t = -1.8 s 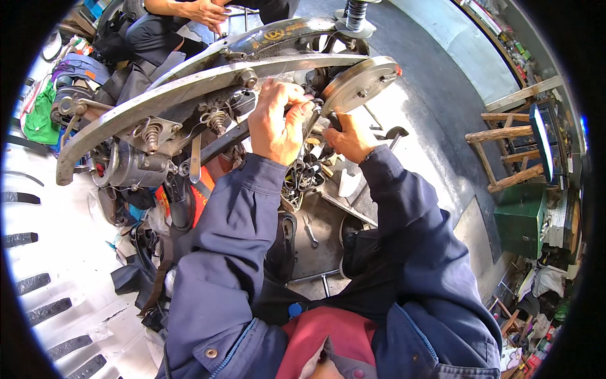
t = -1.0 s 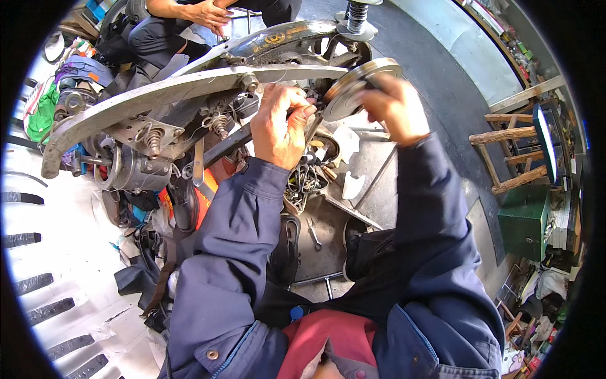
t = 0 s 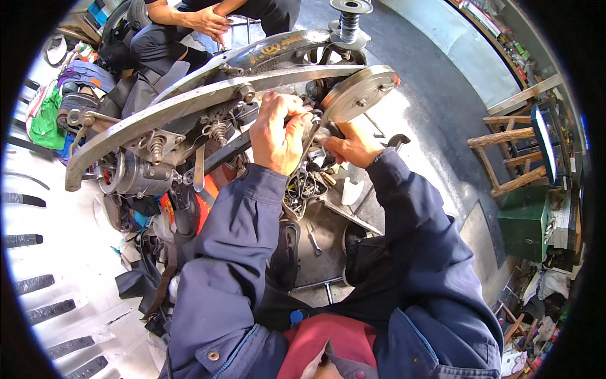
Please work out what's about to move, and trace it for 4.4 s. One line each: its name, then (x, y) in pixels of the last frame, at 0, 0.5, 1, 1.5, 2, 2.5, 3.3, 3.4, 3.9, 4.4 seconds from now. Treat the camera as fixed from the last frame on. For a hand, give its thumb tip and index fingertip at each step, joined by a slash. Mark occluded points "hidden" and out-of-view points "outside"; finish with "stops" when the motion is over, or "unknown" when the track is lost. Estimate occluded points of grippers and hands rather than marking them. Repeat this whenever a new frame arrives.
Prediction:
right hand: (326, 137)/(328, 130) (324, 141)/(322, 131) (330, 138)/(331, 133) (328, 139)/(323, 127) (327, 139)/(331, 131) (327, 141)/(326, 131) (359, 115)/(359, 118) (331, 138)/(331, 132) (324, 142)/(324, 134) (326, 137)/(325, 127)

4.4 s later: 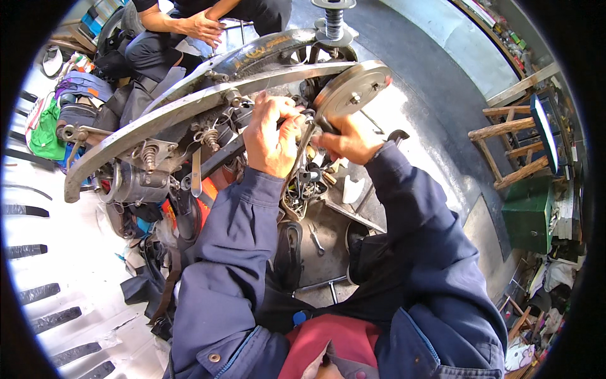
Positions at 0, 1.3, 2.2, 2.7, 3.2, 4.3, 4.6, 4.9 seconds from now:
right hand: (322, 137)/(322, 127) (380, 79)/(377, 86) (323, 138)/(324, 132) (371, 79)/(364, 91) (316, 117)/(305, 131) (301, 148)/(304, 152) (281, 204)/(280, 199) (337, 156)/(352, 154)

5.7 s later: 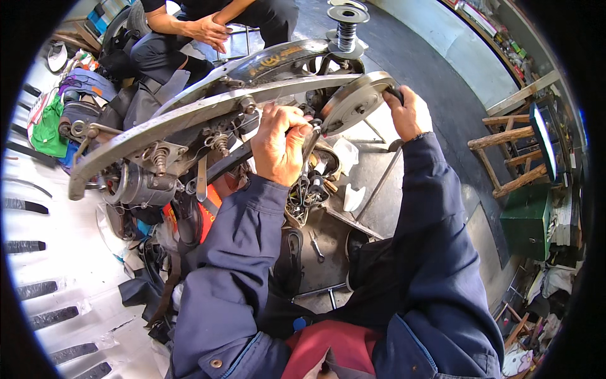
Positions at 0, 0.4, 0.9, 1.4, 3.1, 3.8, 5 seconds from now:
nearly empty black thread spool: hidden hidden hidden hidden (286, 132) (307, 161) hidden
right hand: (384, 92)/(392, 96) (325, 145)/(330, 139) (340, 141)/(343, 137) (346, 136)/(347, 133) (340, 132)/(340, 138) (323, 159)/(323, 152) (322, 163)/(317, 165)

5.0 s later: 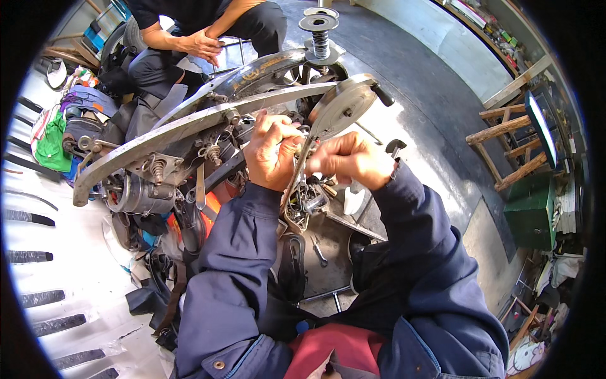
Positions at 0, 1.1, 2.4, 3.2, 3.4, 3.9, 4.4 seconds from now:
right hand: (313, 167)/(309, 170) (362, 113)/(368, 113) (326, 134)/(323, 136) (340, 136)/(343, 137) (336, 131)/(331, 133) (340, 117)/(340, 124) (336, 119)/(334, 130)

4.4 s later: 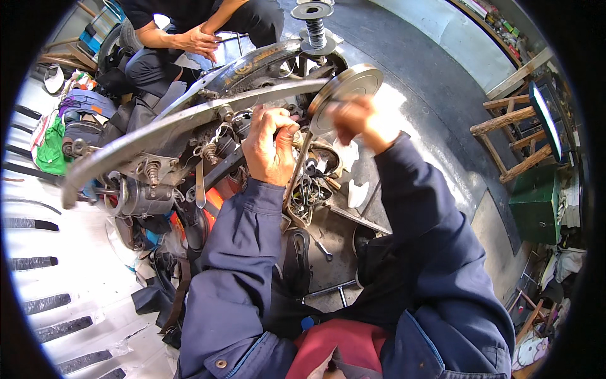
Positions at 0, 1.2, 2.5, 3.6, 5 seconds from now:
left hand: (296, 122)/(288, 124) (295, 122)/(289, 123) (296, 120)/(287, 123) (295, 123)/(285, 124) (304, 133)/(285, 127)
right hand: (336, 111)/(336, 123) (313, 123)/(299, 136) (332, 128)/(335, 127) (373, 82)/(374, 90) (320, 183)/(326, 182)

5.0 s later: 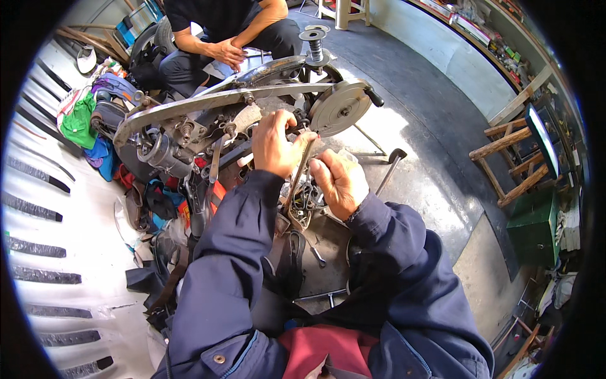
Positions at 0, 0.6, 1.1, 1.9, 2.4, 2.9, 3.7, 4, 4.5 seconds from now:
small metal bobbin: hidden hidden hidden (297, 217) (292, 224) (286, 234) (278, 235) (281, 237) hidden
left hand: (307, 134)/(292, 126) (281, 138)/(284, 115) (306, 205)/(312, 193) (289, 230)/(292, 232) (260, 227)/(267, 233) (277, 237)/(282, 233) (273, 235)/(270, 231) (275, 235)/(273, 230) (280, 239)/(277, 235)
right hand: (314, 166)/(319, 168) (306, 176)/(313, 176) (311, 180)/(312, 180) (295, 220)/(291, 211) (291, 228)/(286, 217) (293, 239)/(279, 224) (288, 239)/(283, 231) (290, 240)/(292, 234) (288, 241)/(289, 237)

